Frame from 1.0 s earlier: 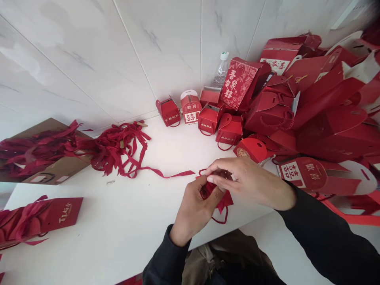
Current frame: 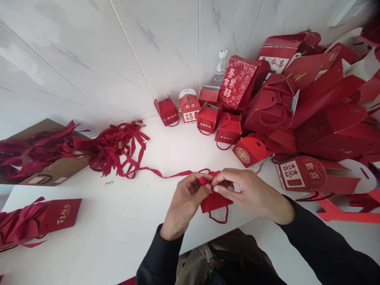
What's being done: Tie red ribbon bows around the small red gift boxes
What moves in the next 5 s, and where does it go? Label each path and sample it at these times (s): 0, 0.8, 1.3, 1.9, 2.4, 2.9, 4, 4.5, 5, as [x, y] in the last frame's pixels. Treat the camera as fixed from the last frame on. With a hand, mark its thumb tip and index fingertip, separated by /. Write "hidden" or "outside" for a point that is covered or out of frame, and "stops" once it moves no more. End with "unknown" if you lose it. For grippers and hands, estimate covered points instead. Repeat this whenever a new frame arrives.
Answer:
red satin bow ribbon: [208, 180] [209, 183] [213, 182] [213, 190] [212, 189] [213, 191] [211, 193] [218, 190] [219, 191]
left hand: [216, 185]/[215, 181] [206, 185]/[210, 175] [206, 184]/[215, 179] [197, 196]/[199, 187] [195, 193]/[197, 193] [206, 199]/[207, 193] [201, 202]/[203, 202] [205, 205]/[205, 189] [205, 199]/[207, 200]
right hand: [217, 186]/[214, 189] [214, 184]/[204, 175] [213, 182]/[210, 183] [226, 182]/[228, 187] [229, 182]/[230, 186] [227, 197]/[218, 184] [215, 193]/[208, 186] [231, 185]/[219, 180] [231, 183]/[227, 186]

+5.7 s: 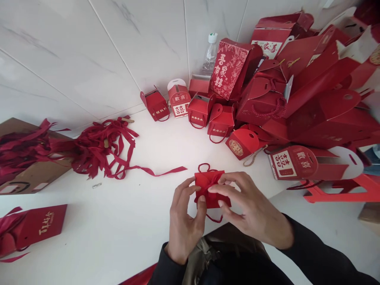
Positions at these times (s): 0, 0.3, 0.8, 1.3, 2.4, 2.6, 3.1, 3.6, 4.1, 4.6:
red satin bow ribbon: [209, 188] [211, 189] [213, 191] [213, 190] [212, 188] [214, 188] [215, 189] [215, 190] [216, 189] [222, 189]
left hand: [201, 197]/[202, 189] [200, 192]/[204, 190] [202, 195]/[204, 189] [197, 195]/[200, 196] [207, 194]/[209, 187] [206, 193]/[208, 188] [206, 191]/[209, 188] [205, 193]/[208, 195] [205, 195]/[208, 186] [213, 190]/[214, 187]
right hand: [224, 197]/[210, 188] [220, 200]/[216, 201] [226, 182]/[215, 173] [229, 178]/[225, 182] [218, 201]/[215, 194] [220, 195]/[218, 195] [223, 216]/[225, 223] [226, 179]/[225, 182] [234, 185]/[233, 173] [234, 187]/[230, 179]

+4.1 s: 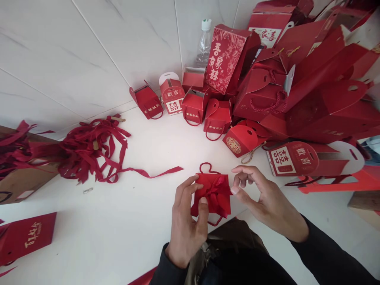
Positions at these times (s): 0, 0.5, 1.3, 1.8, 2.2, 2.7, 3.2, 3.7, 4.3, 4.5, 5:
small red gift box with red cord handles: [212, 194] [214, 193] [214, 197] [215, 197] [217, 194] [217, 194] [217, 195] [217, 197] [218, 200] stops
red satin bow ribbon: [214, 192] [220, 190] [216, 194] [216, 193] [219, 194] [218, 193] [217, 193] [219, 195] [220, 199] [220, 198] [222, 200]
left hand: [203, 198]/[205, 188] [210, 192]/[211, 189] [204, 198]/[205, 195] [200, 198]/[204, 198] [207, 202]/[214, 191] [208, 195]/[212, 192] [209, 194]/[212, 192] [208, 196]/[213, 192] [209, 205]/[213, 197] [207, 202]/[212, 199] [208, 203]/[208, 191]
right hand: [232, 186]/[231, 173] [233, 188]/[228, 179] [231, 186]/[227, 187] [239, 184]/[237, 186] [218, 211]/[211, 211] [219, 210]/[216, 213] [216, 235]/[221, 240] [237, 194]/[240, 200] [230, 189]/[229, 189] [234, 187]/[233, 191] [242, 189]/[240, 182]

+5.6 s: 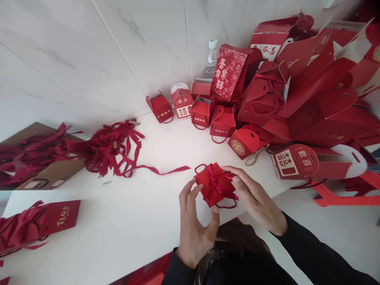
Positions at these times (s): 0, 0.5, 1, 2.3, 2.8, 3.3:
small red gift box with red cord handles: [215, 185] [213, 189] [215, 190] [217, 192] [217, 187] [202, 193]
red satin bow ribbon: [215, 184] [213, 183] [215, 192] [216, 191] [217, 194] [203, 190]
left hand: [211, 206]/[203, 186] [213, 191]/[211, 185] [205, 190]/[202, 185] [223, 201]/[211, 181] [212, 187]/[215, 184] [181, 196]/[177, 184]
right hand: [231, 176]/[220, 167] [218, 181]/[215, 177] [222, 186]/[221, 179] [225, 185]/[214, 176] unknown

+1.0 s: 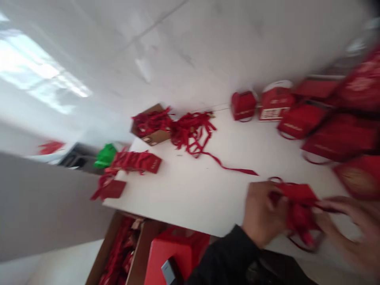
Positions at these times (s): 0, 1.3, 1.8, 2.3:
small red gift box with red cord handles: [299, 207] [307, 211] [301, 207] [282, 202]
red satin bow ribbon: [300, 211] [307, 209] [301, 214] [284, 199]
left hand: [281, 202]/[280, 195] [311, 226]/[301, 196] [293, 203]/[296, 203] [250, 192]/[250, 178]
right hand: [312, 209]/[310, 202] [322, 210]/[305, 192] unknown

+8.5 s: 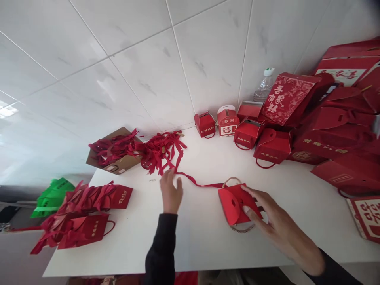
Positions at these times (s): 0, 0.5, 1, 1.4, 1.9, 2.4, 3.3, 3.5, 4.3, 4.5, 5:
small red gift box with gold emblem and twine handles: [237, 205] [229, 215] stops
long red ribbon strip: [194, 181] [183, 180] [190, 173] [218, 173] [228, 168] stops
red satin ribbon: hidden [164, 170] [182, 175] [202, 161] [255, 187] [241, 209] [246, 209] [254, 212] [254, 212] [250, 211] [247, 211]
left hand: [182, 182]/[178, 171] [157, 173]/[158, 171] [180, 177]/[179, 169] [172, 174]/[171, 171] [225, 205]/[224, 189] [213, 213]/[214, 226] [215, 217]/[219, 215] [215, 218]/[222, 217] [215, 214]/[221, 209] [215, 214]/[221, 212] [223, 225]/[220, 203]
right hand: [246, 208]/[241, 189] [249, 196]/[241, 185] [197, 174]/[192, 173] [235, 155]/[233, 158] [248, 184]/[241, 185] [263, 192]/[263, 202] [250, 201]/[253, 212] [255, 203]/[260, 212] [257, 208]/[266, 222] [254, 208]/[261, 220] [245, 206]/[250, 217]

